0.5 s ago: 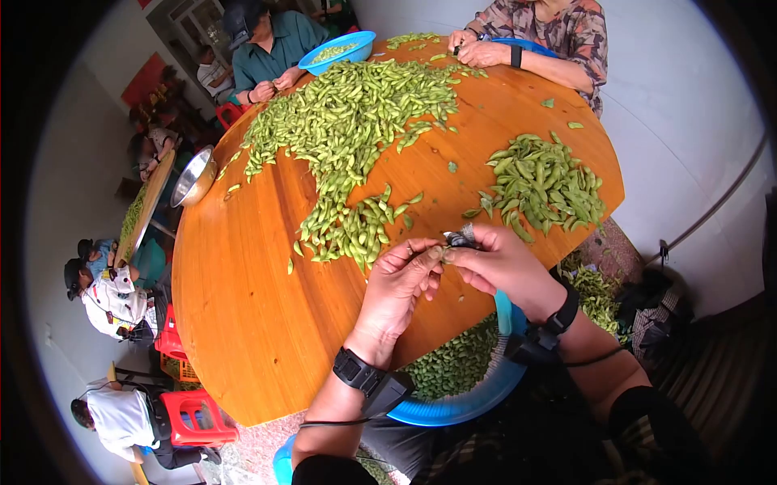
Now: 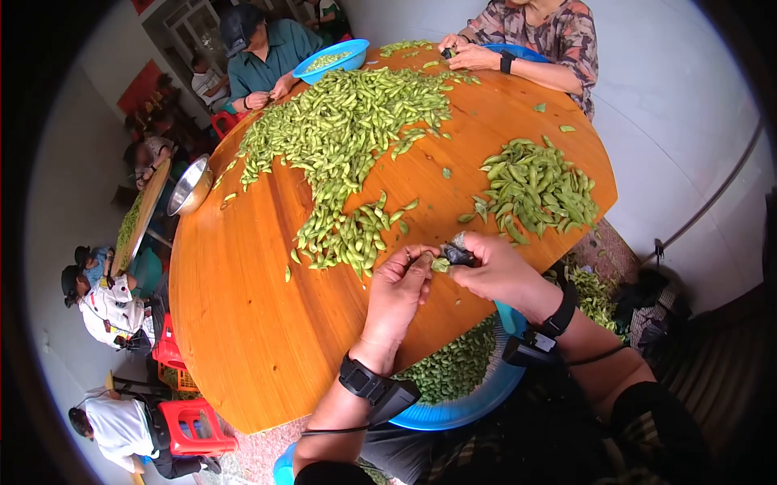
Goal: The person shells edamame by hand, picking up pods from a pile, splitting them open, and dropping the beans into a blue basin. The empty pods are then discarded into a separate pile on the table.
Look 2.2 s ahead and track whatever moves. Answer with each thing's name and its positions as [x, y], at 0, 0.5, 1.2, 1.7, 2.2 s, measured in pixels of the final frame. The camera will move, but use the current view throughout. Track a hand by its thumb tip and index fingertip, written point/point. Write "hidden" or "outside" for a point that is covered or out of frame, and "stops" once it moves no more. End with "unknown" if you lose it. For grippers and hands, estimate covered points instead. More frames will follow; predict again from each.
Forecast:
left hand: [429, 255]/[437, 254] [433, 256]/[442, 253] [439, 266]/[444, 276] [420, 251]/[427, 249] [435, 264]/[445, 257]
right hand: [450, 269]/[455, 271] [446, 273]/[457, 274] [447, 278]/[459, 277] [464, 268]/[471, 259] [448, 265]/[458, 259]

